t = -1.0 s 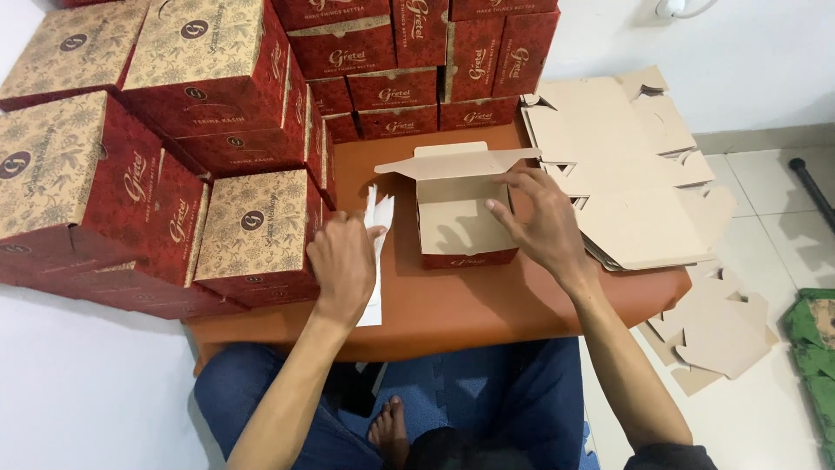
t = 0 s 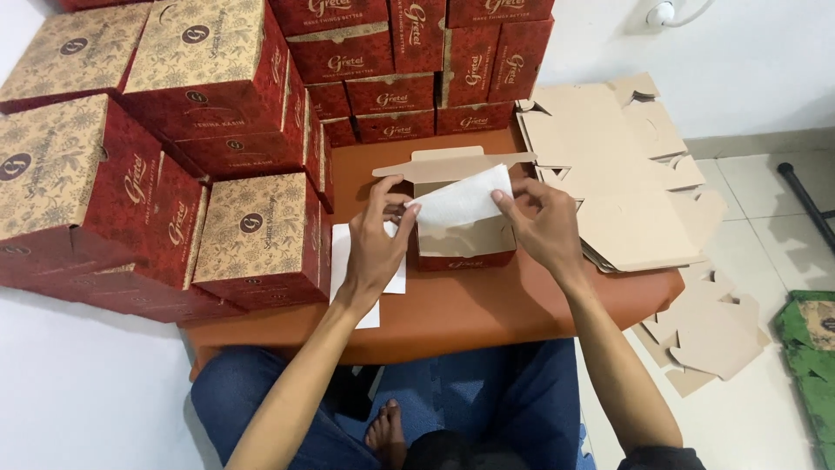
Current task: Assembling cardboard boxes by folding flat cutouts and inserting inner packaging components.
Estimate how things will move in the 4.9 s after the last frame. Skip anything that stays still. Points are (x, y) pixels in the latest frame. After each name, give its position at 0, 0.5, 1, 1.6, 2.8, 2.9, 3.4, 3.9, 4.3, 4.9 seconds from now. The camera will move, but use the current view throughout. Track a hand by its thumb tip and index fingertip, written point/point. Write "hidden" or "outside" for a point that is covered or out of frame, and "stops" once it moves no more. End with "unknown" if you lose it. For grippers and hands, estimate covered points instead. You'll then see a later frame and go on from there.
white paper liner sheet: (461, 198) (457, 234) stops
white paper liner sheet: (391, 265) (391, 265) (382, 244) (383, 247) (360, 246) stops
left hand: (416, 209)/(404, 177) (405, 214)/(398, 179) (392, 266)/(390, 241) (393, 247)/(396, 217) (384, 203)/(381, 182) (386, 207)/(386, 185) (401, 231)/(401, 184) (402, 235)/(408, 194) (398, 240)/(407, 197) (405, 232)/(406, 188)
right hand: (492, 195)/(499, 194) (488, 211)/(500, 195) (499, 208)/(492, 185) (500, 178)/(513, 149) (520, 189)/(531, 169) (515, 194)/(527, 168) (512, 214)/(513, 170) (509, 227)/(492, 187) (508, 239)/(485, 184) (506, 211)/(511, 169)

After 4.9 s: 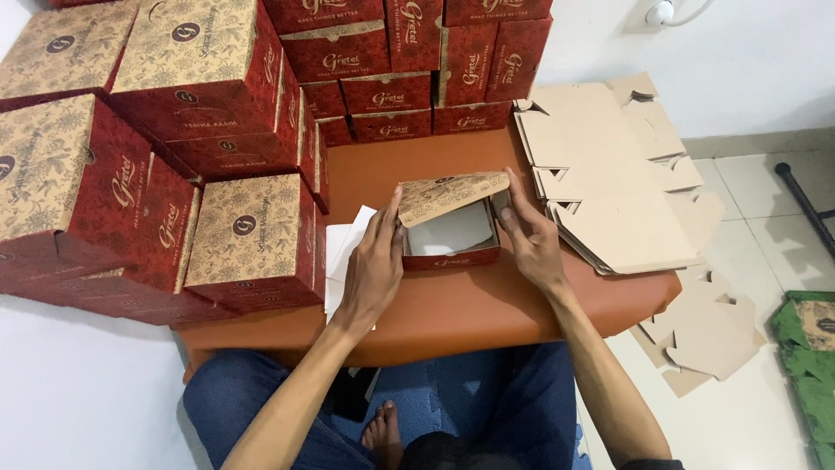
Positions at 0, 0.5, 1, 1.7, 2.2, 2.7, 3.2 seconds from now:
left hand: (401, 233)/(402, 190) (399, 234)/(404, 193) (398, 248)/(406, 201) (417, 243)/(416, 207) (410, 240)/(414, 207) (407, 244)/(420, 211) (422, 251)/(445, 230)
right hand: (503, 213)/(509, 170) (496, 226)/(494, 182) (507, 252)/(481, 198) (481, 232)/(477, 196) (480, 230)/(476, 198) (475, 232)/(472, 201) (465, 241)/(457, 210)

